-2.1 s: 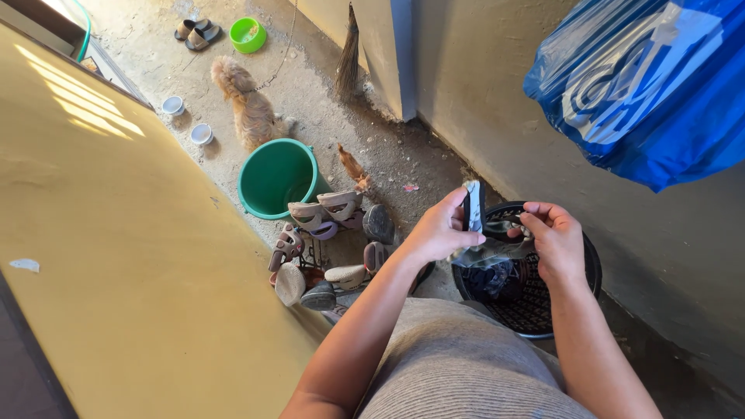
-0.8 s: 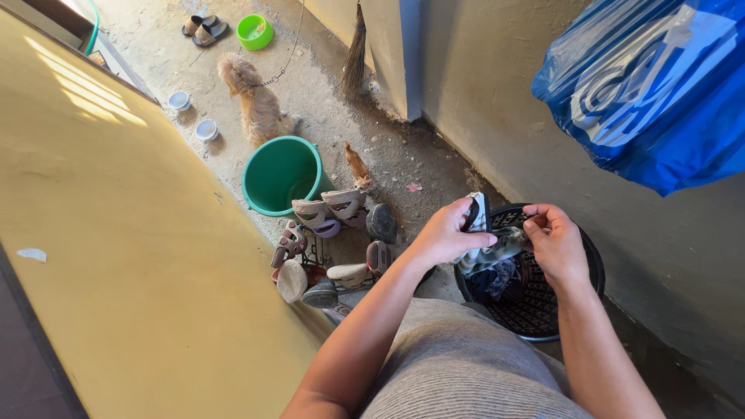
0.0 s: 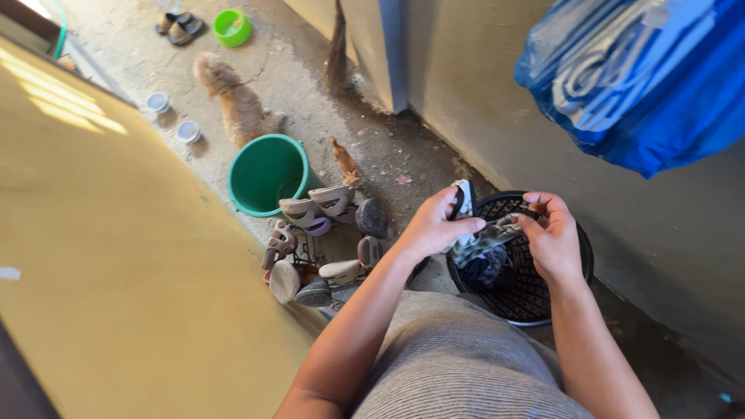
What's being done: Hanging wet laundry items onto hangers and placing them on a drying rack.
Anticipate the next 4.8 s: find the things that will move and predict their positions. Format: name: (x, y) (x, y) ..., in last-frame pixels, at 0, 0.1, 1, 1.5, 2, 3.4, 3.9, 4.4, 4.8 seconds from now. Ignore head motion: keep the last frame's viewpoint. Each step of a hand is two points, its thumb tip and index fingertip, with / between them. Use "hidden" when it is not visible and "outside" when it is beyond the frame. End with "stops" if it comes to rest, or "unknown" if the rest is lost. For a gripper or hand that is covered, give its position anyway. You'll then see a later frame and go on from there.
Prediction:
green and cream striped tank top: (484, 235) (488, 235) (563, 272) (568, 272) (532, 264) (530, 266) (604, 293) (716, 364) outside
left hand: (481, 224)/(474, 206) (484, 223)/(478, 204) (558, 219)/(557, 215) (567, 235)/(561, 234) (517, 228)/(501, 230) (509, 229)/(483, 220) (599, 276)/(636, 235) outside outside
right hand: (519, 216)/(525, 198) (531, 215)/(536, 201) (677, 294)/(680, 282) (666, 307)/(705, 281) (587, 262)/(601, 245) (601, 270)/(604, 256) (667, 315)/(682, 285) outside outside

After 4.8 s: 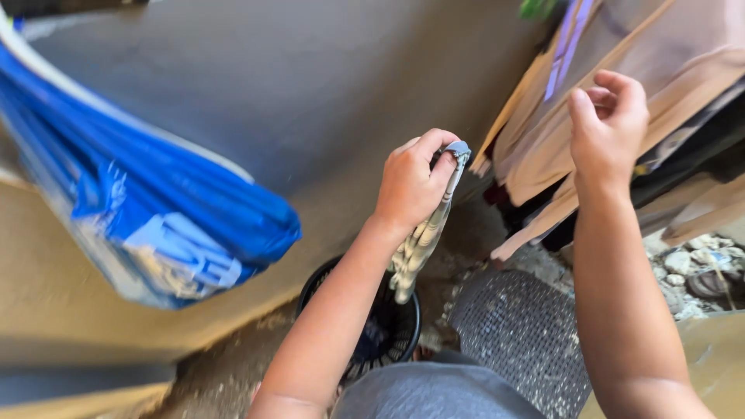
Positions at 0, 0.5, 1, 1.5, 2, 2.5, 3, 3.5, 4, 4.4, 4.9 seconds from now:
green and cream striped tank top: (426, 230) (464, 200) (484, 210) (449, 195) (341, 274) (334, 329) (343, 321) (370, 333) (362, 328) (378, 320) (368, 313)
purple hanger: (573, 41) outside outside (545, 129) (482, 189) (424, 241) (386, 208) (375, 207) (336, 265) (363, 263) (404, 288)
left hand: (454, 151)/(455, 142) (524, 85)/(524, 70) (525, 95)/(526, 78) (455, 125)/(457, 106) (346, 228)/(331, 193) (338, 326)/(317, 297) (344, 336)/(341, 304) (370, 345)/(377, 317) (366, 327)/(349, 309) (331, 294)/(320, 286) (293, 304)/(279, 288)
right hand: (574, 97)/(589, 83) (558, 42)/(558, 46) (594, 41)/(597, 41) (490, 214)/(503, 194) (455, 297)/(458, 276) (440, 252)/(435, 259) (406, 220)/(405, 228) (386, 194)/(390, 206) (343, 263)/(351, 271) (367, 255)/(373, 264) (428, 284)/(442, 297)

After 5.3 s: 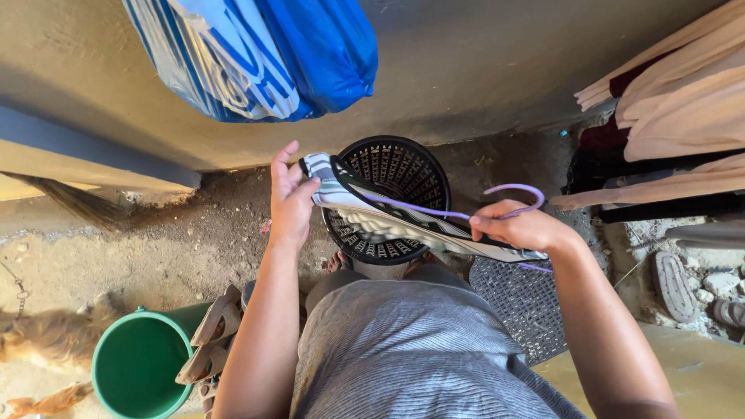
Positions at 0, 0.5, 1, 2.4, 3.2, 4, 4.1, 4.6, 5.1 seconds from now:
green and cream striped tank top: (396, 219) (387, 226) (401, 213) (415, 209) (449, 209) (623, 232) (639, 228) (723, 160) (697, 114)
purple hanger: (448, 213) (426, 215) (389, 188) (385, 190) (571, 150) outside outside outside outside
left hand: (317, 180)/(298, 144) (332, 190)/(313, 156) (372, 193)/(354, 205) (356, 195)/(332, 204) (565, 109)/(537, 97) outside outside outside (692, 163)/(727, 93)
right hand: (472, 219)/(479, 240) (425, 223)/(431, 225) (501, 171)/(501, 163) (504, 171)/(520, 135) (638, 258)/(634, 244) outside outside outside outside

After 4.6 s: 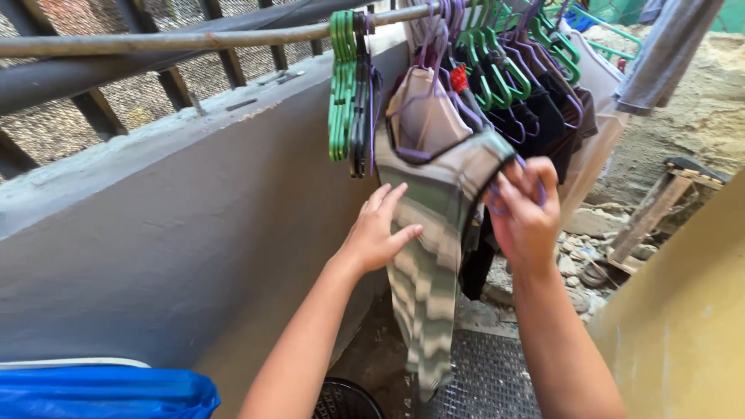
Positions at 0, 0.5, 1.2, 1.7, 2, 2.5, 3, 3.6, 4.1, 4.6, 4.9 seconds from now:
green and cream striped tank top: (428, 239) (411, 214) (403, 233) stops
purple hanger: (440, 99) (422, 94) hidden hidden hidden hidden hidden hidden hidden hidden hidden
purple and white striped garment: hidden hidden hidden hidden (310, 391) (310, 391) (309, 392) (283, 390) (174, 417) outside outside
left hand: (418, 229)/(400, 185) (389, 275)/(371, 232) (348, 390)/(333, 362) outside outside outside outside outside outside outside outside
right hand: (501, 187)/(526, 187) (438, 158)/(446, 149) (409, 309)/(414, 289) (373, 410)/(370, 396) outside/(364, 411) (330, 402)/(335, 401) (325, 402)/(328, 396) outside outside (283, 406)/(264, 418) outside

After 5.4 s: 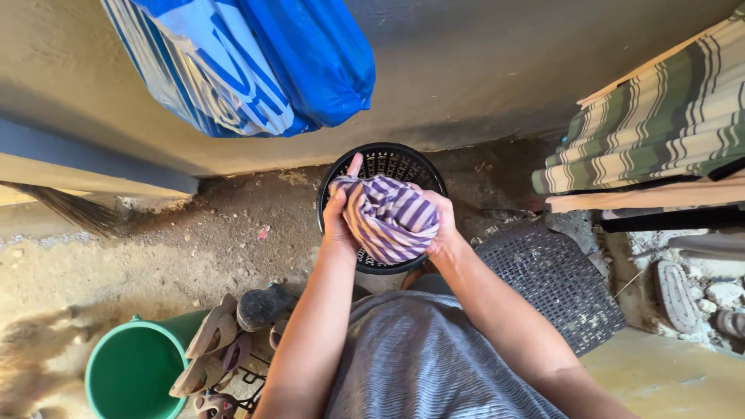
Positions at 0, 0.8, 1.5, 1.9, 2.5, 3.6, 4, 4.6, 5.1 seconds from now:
purple and white striped garment: (389, 216) (386, 199) (384, 200) (389, 201) (387, 203) (391, 228) (417, 201) (407, 225) (409, 215)
left hand: (340, 193)/(360, 157) (366, 170)/(361, 164) (402, 150)/(411, 160) (418, 194)/(406, 193) (406, 190)/(398, 190) (419, 211)/(418, 208) (378, 184)/(380, 166) (391, 198)/(400, 203) (415, 244)/(385, 168)
right hand: (419, 196)/(394, 185) (422, 179)/(413, 168) (392, 229)/(392, 208) (383, 263)/(374, 250) (373, 255)/(367, 242) (359, 280)/(355, 265) (437, 193)/(453, 180) (454, 220)/(471, 204) (439, 194)/(445, 177)

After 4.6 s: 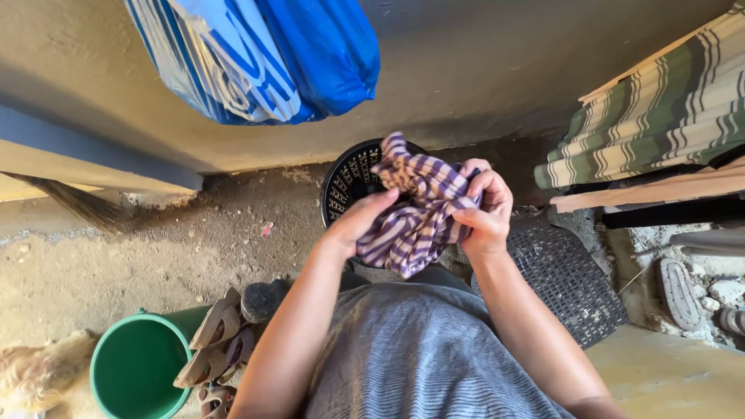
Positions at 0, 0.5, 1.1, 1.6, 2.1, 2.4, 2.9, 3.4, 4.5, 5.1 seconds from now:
purple and white striped garment: (417, 209) (416, 201) (421, 196) (412, 192) (442, 206) (445, 208) (422, 201) (406, 219) (425, 225) (419, 212)
left hand: (396, 191)/(404, 197) (420, 236)/(390, 161) (401, 184)/(401, 171) (363, 163)/(362, 147) (397, 212)/(392, 219) (402, 231)/(405, 210) (368, 187)/(361, 180) (398, 186)/(408, 182) (389, 229)/(387, 221) (369, 202)/(366, 194)
right hand: (459, 212)/(476, 196) (443, 188)/(449, 171) (428, 224)/(422, 199) (434, 218)/(446, 205) (469, 205)/(482, 169) (470, 208)/(469, 171) (457, 208)/(459, 180) (431, 201)/(436, 198) (475, 196)/(445, 183) (467, 207)/(469, 184)

